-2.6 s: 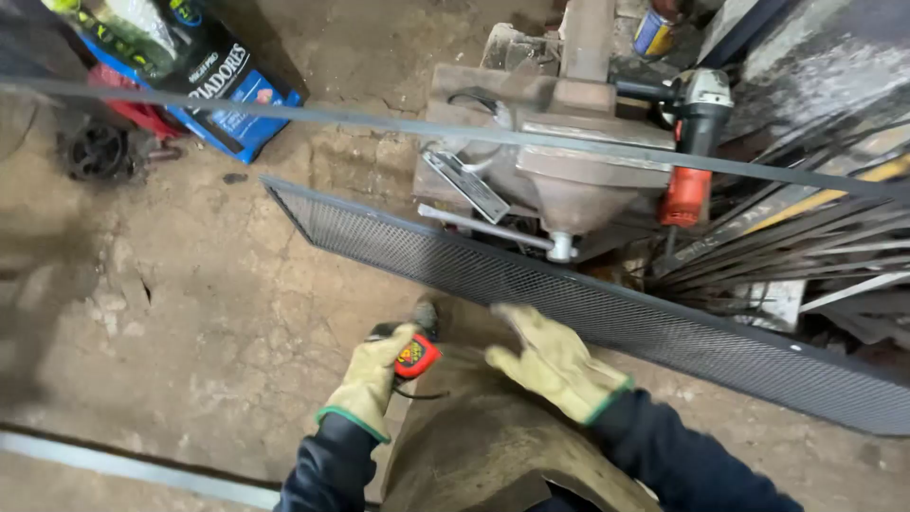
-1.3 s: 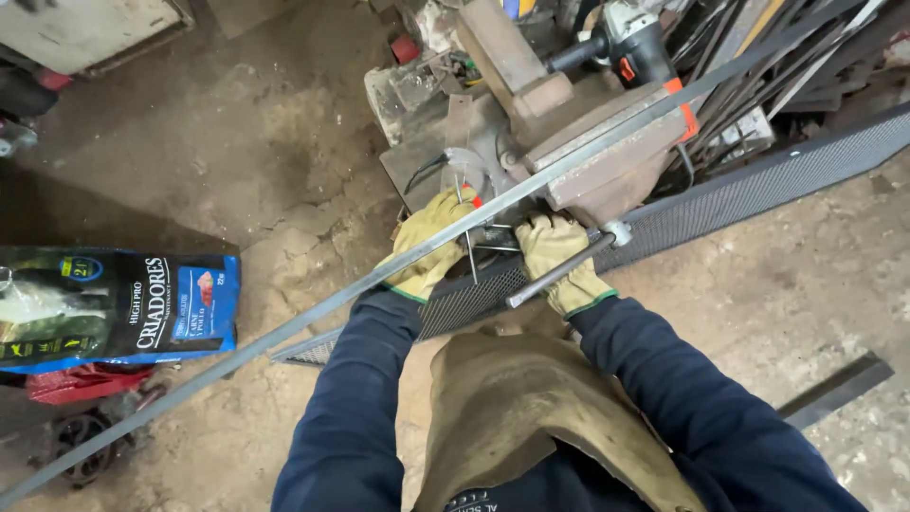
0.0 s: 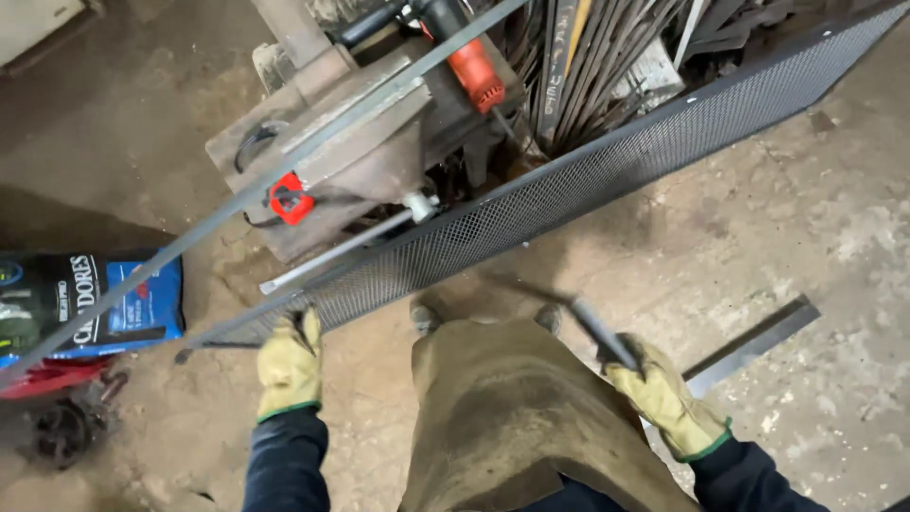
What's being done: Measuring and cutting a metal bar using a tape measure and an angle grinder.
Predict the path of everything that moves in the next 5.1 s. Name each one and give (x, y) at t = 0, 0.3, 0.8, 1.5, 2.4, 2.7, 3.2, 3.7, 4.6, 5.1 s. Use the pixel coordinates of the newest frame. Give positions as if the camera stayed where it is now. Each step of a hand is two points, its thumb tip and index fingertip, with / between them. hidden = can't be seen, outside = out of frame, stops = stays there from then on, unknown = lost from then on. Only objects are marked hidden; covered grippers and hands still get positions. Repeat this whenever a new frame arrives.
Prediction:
metal try square: (583, 310) (728, 203) (700, 130) (640, 75) (561, 23) (534, 5) (532, 48) (512, 29) outside (518, 15)
thin metal scriber: (300, 324) (418, 325) (507, 250) (632, 189) (570, 131) (543, 107) (528, 92) (484, 121) (508, 90) (518, 27)
left hand: (314, 314)/(299, 316) (431, 317)/(421, 314) (521, 242)/(521, 232) (619, 179)/(642, 176) (598, 111)/(601, 113) (578, 81)/(584, 92) (494, 122)/(529, 83) (454, 114)/(496, 116) (445, 172)/(521, 140) (514, 90)/(552, 81)
right hand: (612, 370)/(609, 354) (673, 281)/(678, 256) (648, 231)/(686, 222) (673, 160)/(656, 140) (628, 95)/(602, 40) (619, 75)/(543, 29) (611, 101)/(549, 99) (599, 38)/(537, 73) (590, 6)/(541, 20) (608, 54)/(542, 41)

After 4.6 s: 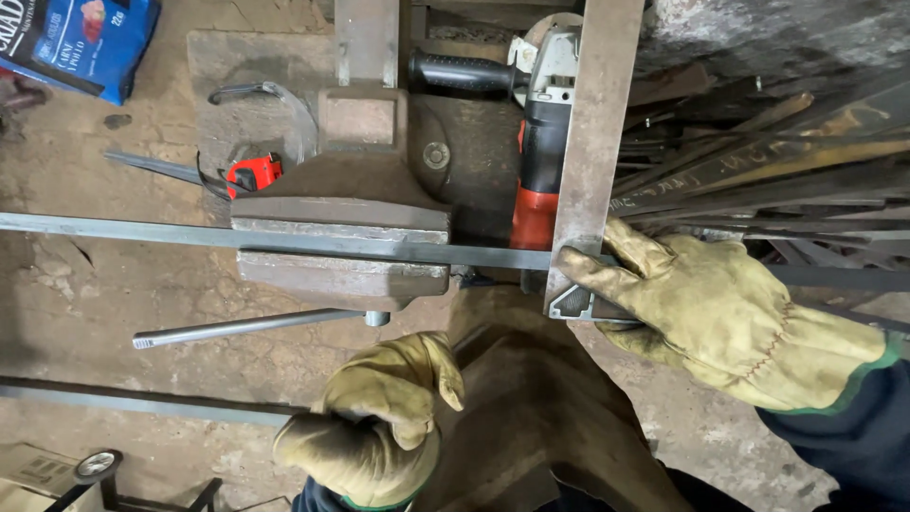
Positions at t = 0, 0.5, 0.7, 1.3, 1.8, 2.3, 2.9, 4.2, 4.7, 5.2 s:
metal try square: (584, 199) (576, 212) (574, 215) (567, 222) (612, 294) (39, 406) (63, 237) (4, 101) outside outside
thin metal scriber: (462, 341) (518, 297) (520, 293) (523, 302) (459, 406) (242, 443) (203, 314) (225, 169) (277, 134) (293, 92)
clear safety glasses: (280, 107) (280, 107) (280, 107) (280, 107) (280, 107) (280, 107) (280, 107) (277, 254) (296, 326) (339, 417)
left hand: (269, 454)/(413, 439) (404, 456)/(502, 401) (379, 469)/(512, 387) (465, 418)/(507, 400) (490, 436)/(486, 394) (129, 457)/(170, 463) (128, 264)/(154, 258) (176, 145)/(199, 153) (193, 82)/(221, 74) (234, 42)/(249, 20)
right hand: (648, 297)/(602, 227) (629, 339)/(589, 240) (626, 340)/(590, 236) (625, 295)/(571, 243) (547, 401)/(547, 358) (405, 470)/(372, 447) (315, 371)/(321, 321) (239, 332)/(247, 309) (243, 388)/(256, 375) (273, 448)/(293, 441)

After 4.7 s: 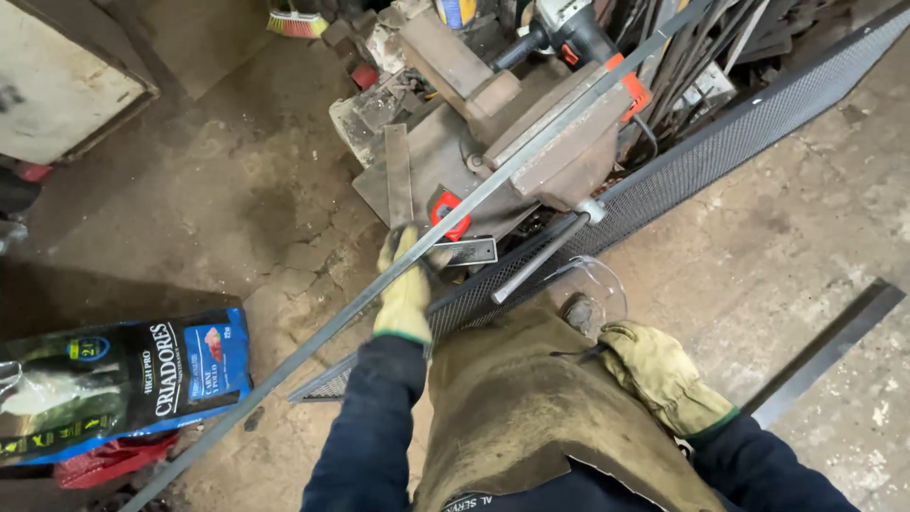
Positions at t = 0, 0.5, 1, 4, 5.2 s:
metal try square: (402, 210) (454, 228) stops
thin metal scriber: (444, 246) (454, 214) (466, 179) stops
clear safety glasses: (594, 289) (681, 320) (706, 290) hidden hidden
orange and black angle grinder: (586, 36) (586, 36) (586, 36) (567, 32) (727, 188)
left hand: (407, 230)/(406, 225) (430, 173)/(420, 166) (481, 333)/(451, 314) (617, 369)/(582, 319) (729, 242)/(711, 235)
right hand: (608, 360)/(604, 347) (667, 391)/(670, 377) (765, 340)/(771, 306) (571, 63)/(578, 23) outside/(885, 163)

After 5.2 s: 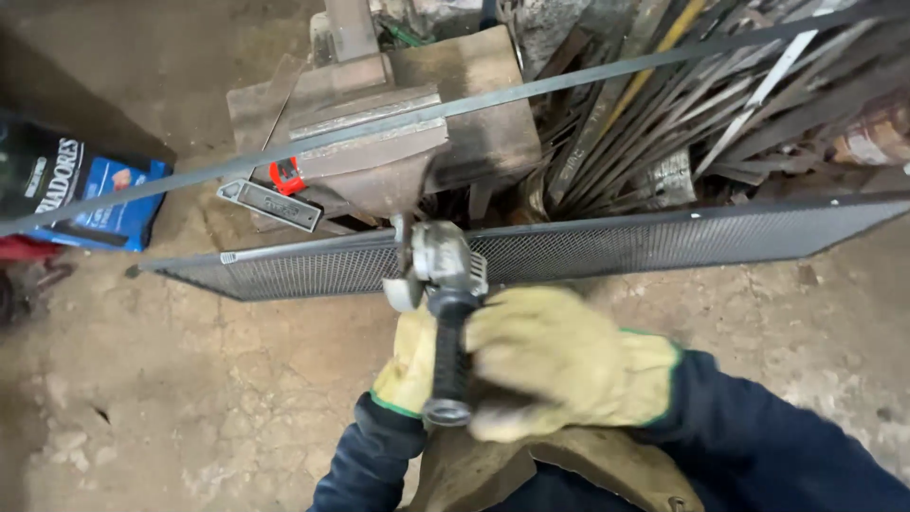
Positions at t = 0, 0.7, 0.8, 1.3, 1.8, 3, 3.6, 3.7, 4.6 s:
orange and black angle grinder: (441, 277) (498, 276) (496, 276) (500, 246) (501, 207) (510, 208) (507, 191) (507, 197) (503, 197)
flat steel bar piece: (697, 50) (697, 50) (697, 50) (600, 116) (589, 126) (590, 133) (588, 130) stops
left hand: (458, 332)/(465, 317) (531, 398)/(511, 358) (512, 372)/(507, 345) (495, 274)/(508, 270) (517, 251)/(539, 231) (485, 260)/(508, 230) (528, 228)/(535, 217) (536, 227)/(536, 225) (534, 226)/(526, 215)
right hand: (523, 419)/(503, 332) (553, 263)/(532, 200) (550, 249)/(533, 189) (602, 142)/(617, 103) (588, 139)/(626, 109) (586, 140)/(622, 119) (582, 140)/(622, 124) (583, 139)/(620, 124) (577, 139)/(607, 120)

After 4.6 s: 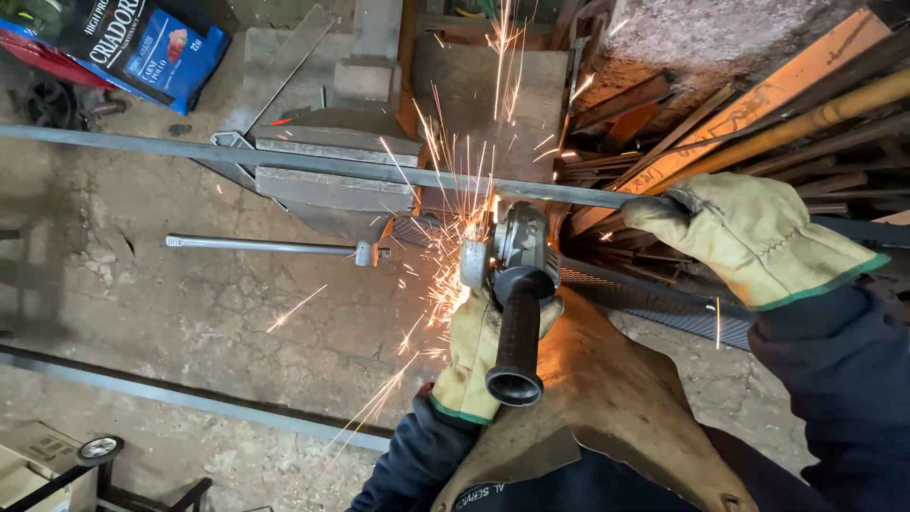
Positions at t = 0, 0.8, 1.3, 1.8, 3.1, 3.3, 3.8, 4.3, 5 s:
orange and black angle grinder: (518, 253) (519, 257) (524, 254) (523, 255) (523, 251) (523, 248) (524, 249) (528, 248) (505, 278)
left hand: (535, 305)/(535, 281) (484, 284)/(518, 275) (505, 287)/(526, 272) (486, 281)/(520, 269) (480, 279)/(522, 264) (476, 281)/(516, 260) (485, 282)/(524, 268) (493, 283)/(530, 264) (454, 314)/(500, 285)
right hand: (633, 223)/(684, 212) (637, 235)/(687, 224) (643, 231)/(697, 226) (638, 232)/(681, 220) (646, 235)/(693, 217) (646, 230)/(699, 217) (645, 231)/(690, 213) (648, 237)/(702, 228) (655, 229)/(697, 219)

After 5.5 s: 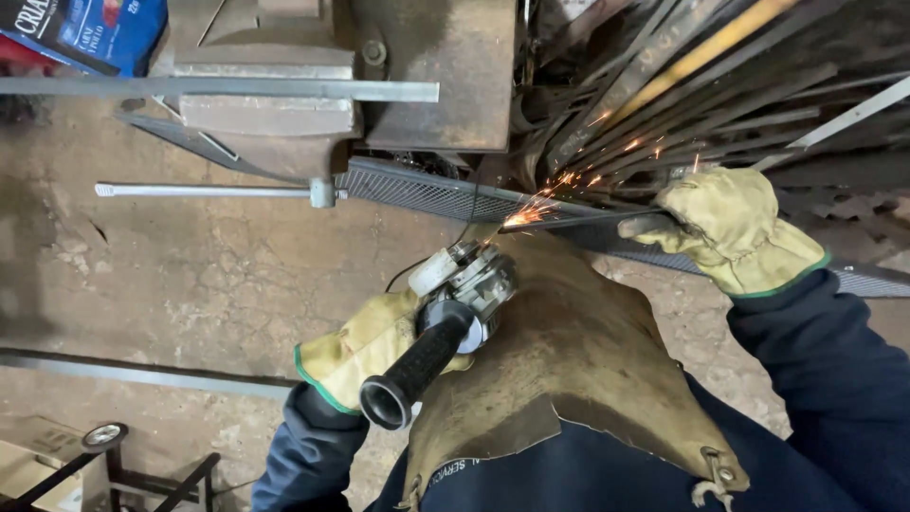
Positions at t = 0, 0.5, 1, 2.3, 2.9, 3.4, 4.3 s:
orange and black angle grinder: (466, 292) (472, 312) (478, 321) (514, 169) (539, 159) (509, 170) (444, 144)
flat steel bar piece: (626, 216) (622, 231) (618, 236) (645, 239) (726, 249) (752, 256) (713, 250)
left hand: (354, 316)/(457, 265) (395, 343)/(400, 343) (457, 375)/(448, 371) (478, 179)/(524, 148) (498, 162)/(560, 156) (488, 172)/(524, 160) (425, 159)/(441, 128)
right hand: (624, 237)/(668, 228) (633, 250)/(664, 234) (633, 263)/(663, 238) (607, 279)/(609, 235) (623, 274)/(642, 227) (670, 274)/(668, 258) (640, 279)/(639, 259)

